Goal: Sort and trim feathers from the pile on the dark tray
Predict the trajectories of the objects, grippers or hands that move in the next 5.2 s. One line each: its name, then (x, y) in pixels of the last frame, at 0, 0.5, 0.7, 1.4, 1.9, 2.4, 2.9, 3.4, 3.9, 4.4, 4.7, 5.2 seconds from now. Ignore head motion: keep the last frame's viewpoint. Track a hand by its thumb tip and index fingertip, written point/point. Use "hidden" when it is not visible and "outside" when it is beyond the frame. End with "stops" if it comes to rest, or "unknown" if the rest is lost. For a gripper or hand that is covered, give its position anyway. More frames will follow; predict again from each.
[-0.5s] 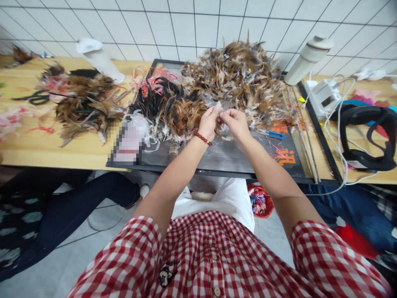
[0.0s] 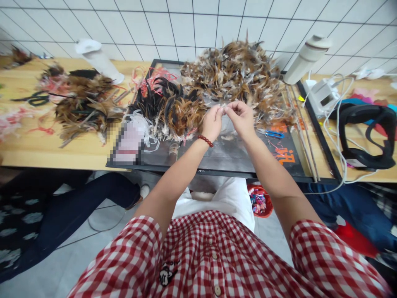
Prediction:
left hand: (224, 107)/(222, 114) (232, 105)/(228, 117) (236, 107)/(231, 116) (230, 106)/(225, 117) (218, 100)/(217, 112) (217, 101)/(218, 109) (219, 100)/(219, 109) (229, 105)/(227, 116) (216, 98)/(219, 106) (213, 98)/(216, 106) (219, 101)/(220, 107) (217, 100)/(218, 107)
right hand: (223, 104)/(225, 110) (228, 104)/(227, 110) (227, 103)/(229, 111) (228, 101)/(227, 107) (235, 110)/(236, 111) (225, 113)/(226, 115) (220, 110)/(223, 111) (227, 104)/(227, 107) (224, 105)/(227, 108) (222, 104)/(224, 113) (217, 104)/(222, 114) (217, 107)/(223, 110)

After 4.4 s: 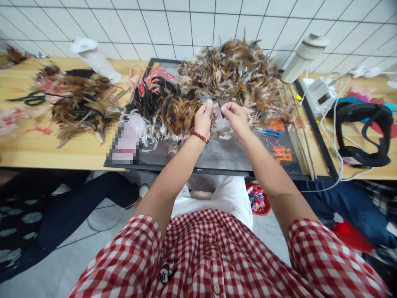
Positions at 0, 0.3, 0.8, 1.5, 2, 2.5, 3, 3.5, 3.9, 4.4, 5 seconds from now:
small bunch of brown feathers: (212, 118) (213, 117) (215, 117) (219, 126) (218, 127) (219, 128) (218, 127) (219, 128) (218, 118) (218, 117) hidden
left hand: (210, 97)/(214, 105) (216, 100)/(217, 106) (215, 99)/(216, 106) (227, 104)/(224, 116) (229, 105)/(227, 116) (232, 108)/(227, 117) (228, 104)/(223, 116) (233, 107)/(227, 119) (224, 106)/(224, 114) (224, 107)/(223, 112) unknown
right hand: (219, 103)/(222, 112) (214, 103)/(220, 113) (214, 106)/(220, 109) (226, 100)/(223, 106) (224, 104)/(224, 110) (221, 103)/(223, 110) (225, 103)/(220, 104) (225, 106)/(225, 110) (225, 103)/(229, 104) (227, 99)/(230, 106) (223, 102)/(227, 107)

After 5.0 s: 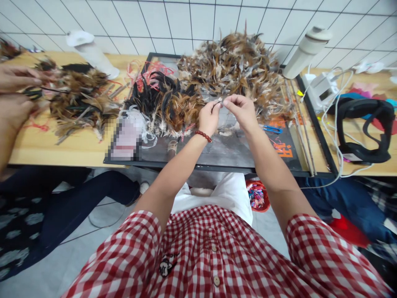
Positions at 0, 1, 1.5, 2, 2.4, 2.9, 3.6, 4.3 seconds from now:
small bunch of brown feathers: hidden (220, 119) (217, 117) (218, 118) (218, 118) (213, 109) (220, 116) (225, 122)
right hand: (223, 97)/(227, 103) (234, 91)/(232, 100) (227, 99)/(227, 100) (227, 104)/(221, 102) (227, 100)/(224, 104) (221, 105)/(226, 108) (223, 99)/(225, 102) (229, 98)/(229, 105)

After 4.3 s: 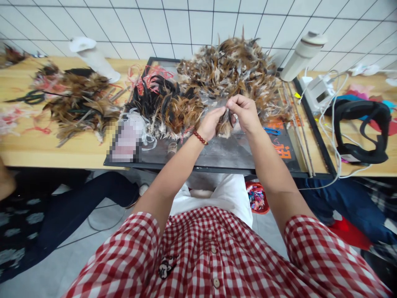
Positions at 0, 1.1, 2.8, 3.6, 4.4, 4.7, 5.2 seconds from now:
small bunch of brown feathers: (223, 124) (221, 124) hidden (214, 120) stops
right hand: (226, 101)/(227, 108) (221, 100)/(224, 110) (221, 107)/(225, 111) (230, 109)/(230, 113) (220, 111)/(220, 115) (218, 108)/(221, 114) (216, 113)/(216, 111)

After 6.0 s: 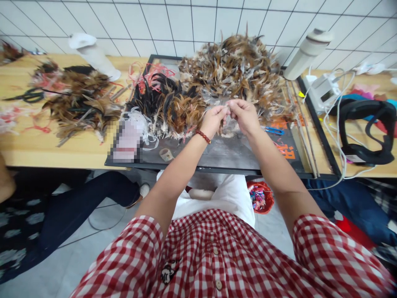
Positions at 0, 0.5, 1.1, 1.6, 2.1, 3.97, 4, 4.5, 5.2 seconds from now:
small bunch of brown feathers: (223, 123) (208, 113) (218, 119) (217, 119) (222, 123) (217, 114) (216, 115) (217, 115) (219, 117)
pale fluffy feather: hidden (227, 132) (236, 109) (239, 108) (228, 113) hidden hidden hidden hidden
left hand: (231, 102)/(226, 113) (207, 90)/(211, 102) (225, 103)/(223, 111) (224, 104)/(222, 111) (231, 106)/(228, 115) (219, 99)/(218, 108) (220, 100)/(218, 109) (220, 101)/(220, 109) (226, 103)/(222, 113)
right hand: (224, 104)/(225, 109) (226, 128)/(223, 129) (233, 101)/(234, 98) (238, 96)/(237, 104) (227, 105)/(229, 108) (226, 105)/(220, 107) (225, 106)/(219, 108) (222, 97)/(225, 102) (219, 104)/(224, 105)

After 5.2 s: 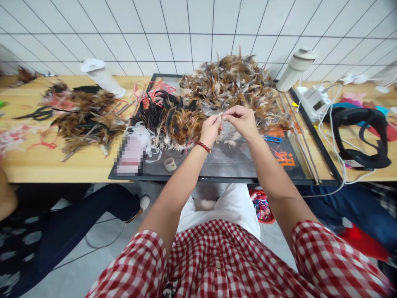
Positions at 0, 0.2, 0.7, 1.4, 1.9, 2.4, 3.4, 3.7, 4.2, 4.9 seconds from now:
grey-white downy feather: hidden hidden hidden (232, 124) (221, 119) (221, 119) (226, 119) hidden hidden hidden
left hand: (225, 114)/(222, 124) (225, 113)/(222, 122) (228, 110)/(227, 122) (216, 105)/(217, 117) (218, 108)/(218, 116) (216, 108)/(217, 117) (227, 115)/(224, 123) (222, 113)/(222, 121) (225, 112)/(223, 121) (231, 112)/(227, 124)
right hand: (219, 116)/(223, 117) (226, 105)/(226, 107) (220, 113)/(225, 118) (233, 127)/(230, 128) (214, 121)/(223, 126) (217, 122)/(224, 116) (229, 113)/(229, 116) (233, 117)/(230, 119) (222, 116)/(221, 118) (224, 115)/(226, 118)

